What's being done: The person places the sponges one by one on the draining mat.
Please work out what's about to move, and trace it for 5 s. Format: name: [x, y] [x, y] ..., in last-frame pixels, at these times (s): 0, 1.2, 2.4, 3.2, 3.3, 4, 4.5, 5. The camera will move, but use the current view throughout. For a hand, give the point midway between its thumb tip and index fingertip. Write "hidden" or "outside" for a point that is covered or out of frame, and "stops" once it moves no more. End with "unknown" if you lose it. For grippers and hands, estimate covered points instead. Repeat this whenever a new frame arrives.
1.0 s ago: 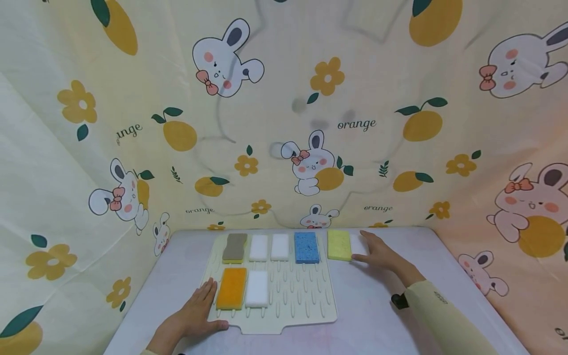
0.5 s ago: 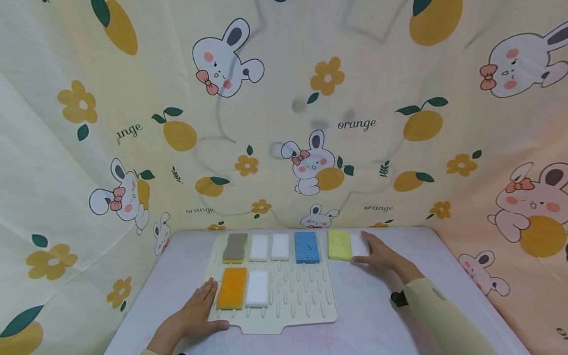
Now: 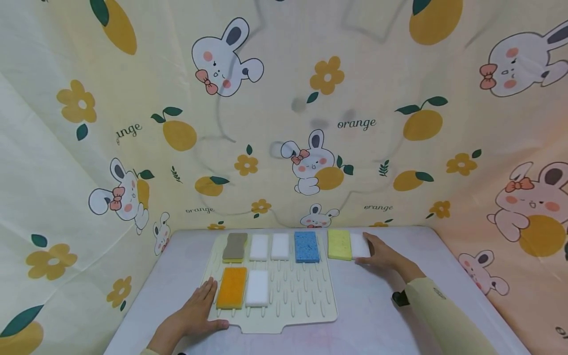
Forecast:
white sponge: [359, 246] [363, 245] [348, 252] [332, 260] [330, 261] [311, 271] [303, 275] [294, 281]
right hand: [365, 247] [368, 246] [354, 252] [339, 259] [337, 260] [318, 271] [310, 275] [300, 281]

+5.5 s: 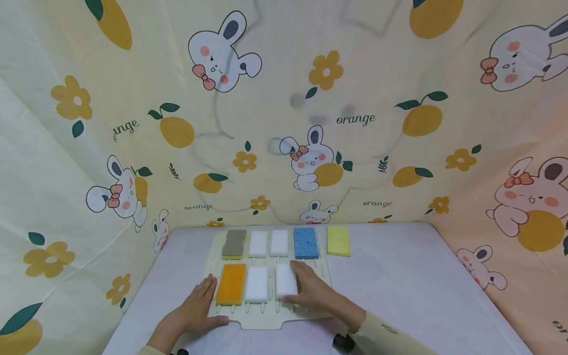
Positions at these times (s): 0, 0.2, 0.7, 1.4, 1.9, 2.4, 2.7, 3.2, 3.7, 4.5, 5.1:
right hand: [292, 280] [290, 279] [289, 280] [289, 280] [297, 275] [314, 266] [324, 262] [335, 251] [341, 243] unknown

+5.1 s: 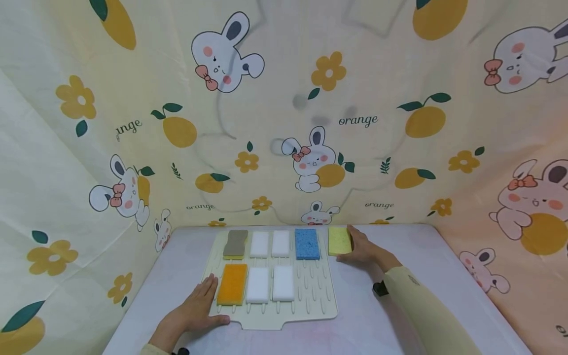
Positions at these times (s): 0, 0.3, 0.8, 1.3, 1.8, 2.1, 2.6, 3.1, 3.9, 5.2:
yellow-green sponge: [340, 241] [339, 240] [340, 241] [342, 241] [341, 245] [339, 249] [335, 259] [327, 272] hidden [311, 284]
right hand: [348, 241] [348, 242] [347, 242] [349, 242] [348, 245] [347, 249] [343, 259] [334, 270] unknown

